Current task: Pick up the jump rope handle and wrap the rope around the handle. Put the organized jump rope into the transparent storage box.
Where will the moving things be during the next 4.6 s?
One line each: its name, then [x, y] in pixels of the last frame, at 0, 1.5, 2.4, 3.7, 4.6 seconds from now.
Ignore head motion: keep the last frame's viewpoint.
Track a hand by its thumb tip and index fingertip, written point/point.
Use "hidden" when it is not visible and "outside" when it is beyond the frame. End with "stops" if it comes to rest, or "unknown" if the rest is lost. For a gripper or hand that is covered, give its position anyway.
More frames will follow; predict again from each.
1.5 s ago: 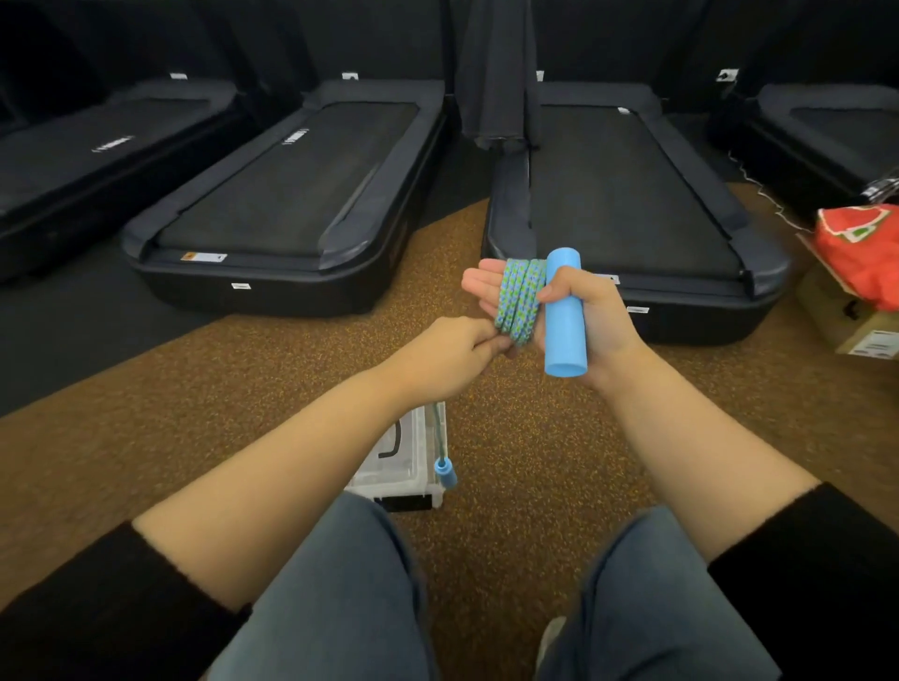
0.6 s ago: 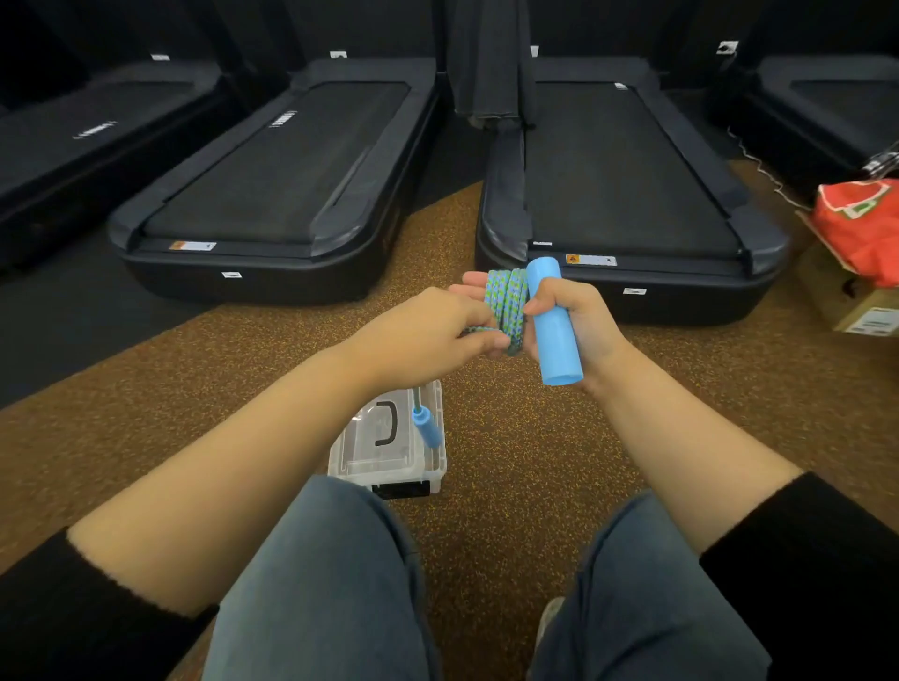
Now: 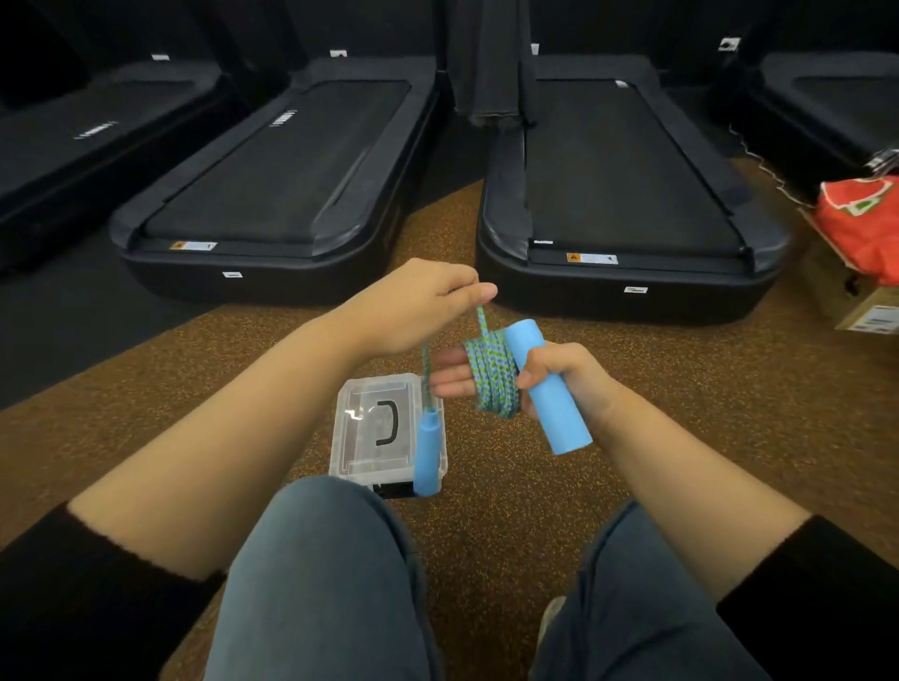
jump rope with blue handles: [499, 374] [527, 316] [500, 400] [507, 379] [503, 380]
left hand: [495, 285]/[461, 317] [493, 370]/[476, 398] [511, 355]/[456, 354] [481, 306]/[466, 369] [486, 322]/[499, 340]
right hand: [517, 391]/[507, 384] [533, 308]/[484, 290] [532, 404]/[466, 370] [524, 362]/[454, 344] [538, 343]/[456, 350]

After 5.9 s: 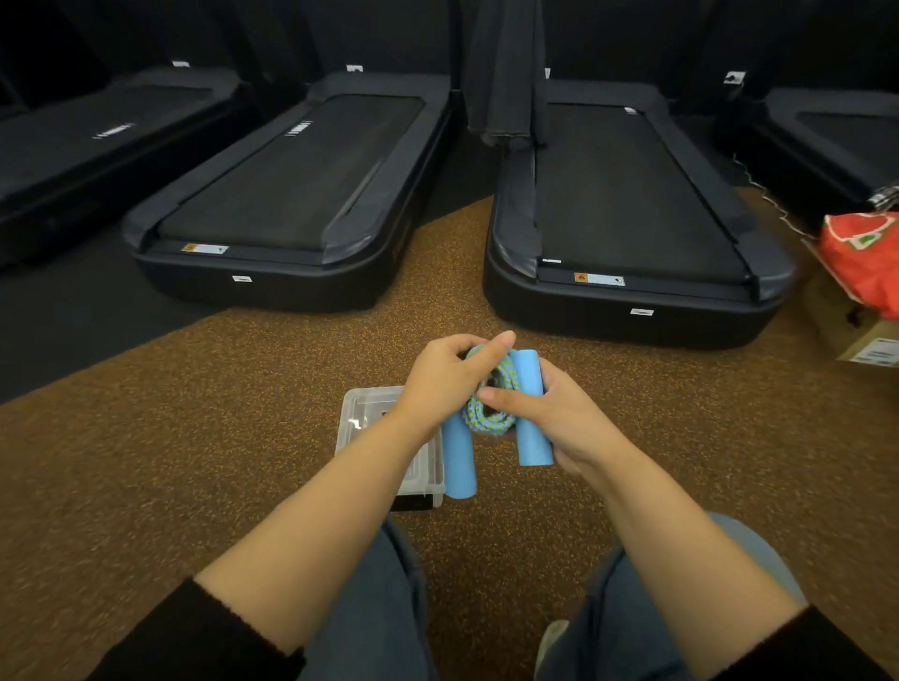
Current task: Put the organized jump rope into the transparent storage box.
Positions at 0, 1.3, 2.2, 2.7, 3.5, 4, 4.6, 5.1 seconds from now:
jump rope with blue handles: [493, 399] [465, 404] [452, 377] [456, 382] [436, 409] [409, 424] [400, 449] [402, 450]
clear lid with black handle: [377, 424] [377, 424] [377, 424] [377, 424] [374, 430] [327, 437] [337, 445] [342, 441]
left hand: [512, 333]/[508, 360] [489, 374]/[493, 373] [447, 347]/[462, 359] [443, 339]/[457, 380] [377, 438]/[319, 428] [313, 422]/[291, 453] [319, 427]/[302, 457] [325, 422]/[304, 454]
right hand: [476, 398]/[480, 366] [451, 420]/[453, 383] [435, 395]/[436, 369] [435, 391]/[441, 373] [418, 416]/[428, 404] [392, 433]/[403, 419] [390, 456]/[407, 450] [391, 446]/[421, 436]

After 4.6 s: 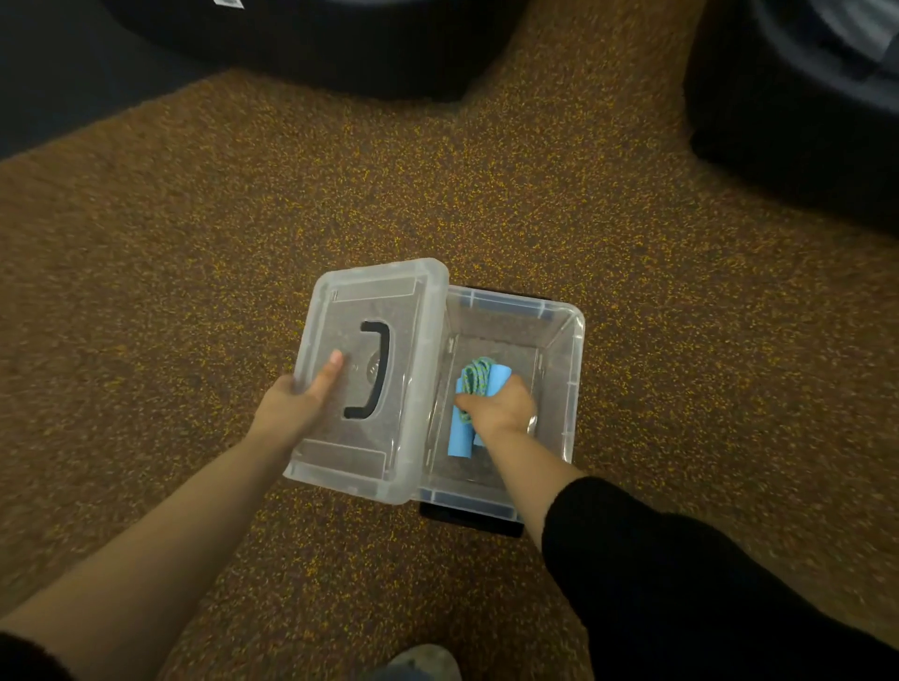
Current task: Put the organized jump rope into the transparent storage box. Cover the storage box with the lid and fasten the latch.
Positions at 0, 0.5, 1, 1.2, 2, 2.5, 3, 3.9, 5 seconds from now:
jump rope with blue handles: [476, 389] [479, 396] [483, 408] stops
clear lid with black handle: [368, 378] [376, 376] [410, 381] [429, 383] [500, 406] [500, 404] stops
left hand: [336, 349]/[313, 379] [346, 344]/[315, 374] [358, 353]/[331, 376] [369, 356]/[346, 382] [416, 386]/[402, 386] [425, 389]/[410, 367] [383, 399]/[417, 440] [506, 529]/[391, 456] [468, 479]/[453, 430]
right hand: [458, 398]/[487, 387] [463, 386]/[515, 370] [491, 362]/[501, 344] [524, 359]/[501, 347] [568, 408]/[589, 371] [563, 414]/[587, 371] [562, 331]/[589, 303] [496, 301]/[519, 292] [539, 273]/[532, 299]

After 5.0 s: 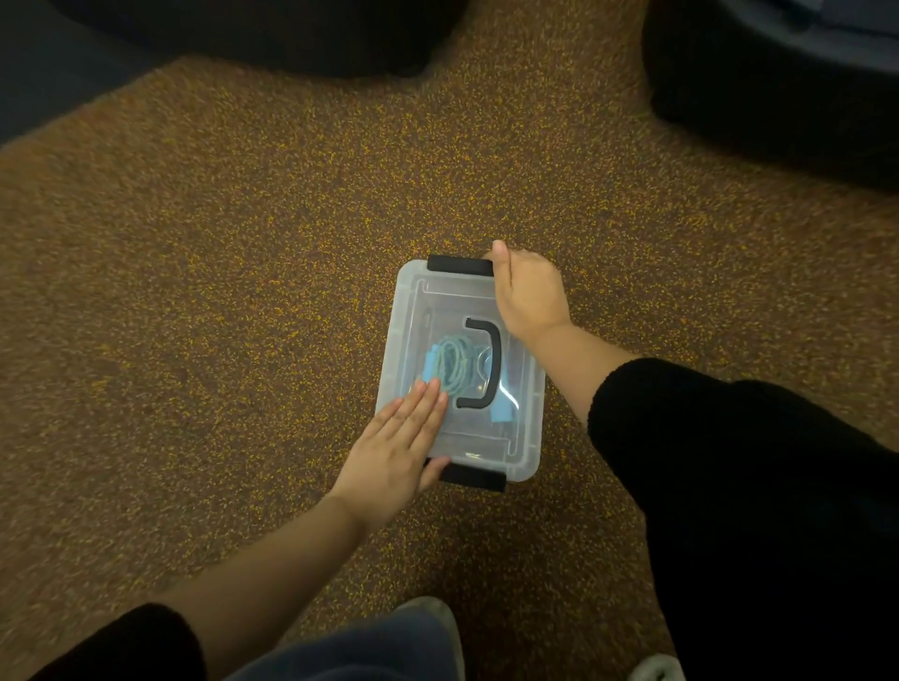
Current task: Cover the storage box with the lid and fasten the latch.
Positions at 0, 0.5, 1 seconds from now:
clear lid with black handle: [464, 366] [464, 366] [482, 354]
clear storage box with black latches: [464, 375] [465, 373] [480, 361]
left hand: [446, 442]/[431, 399] [439, 431]/[437, 395] [446, 456]/[440, 378]
right hand: [501, 243]/[499, 269] [497, 245]/[498, 265] [518, 259]/[536, 260]

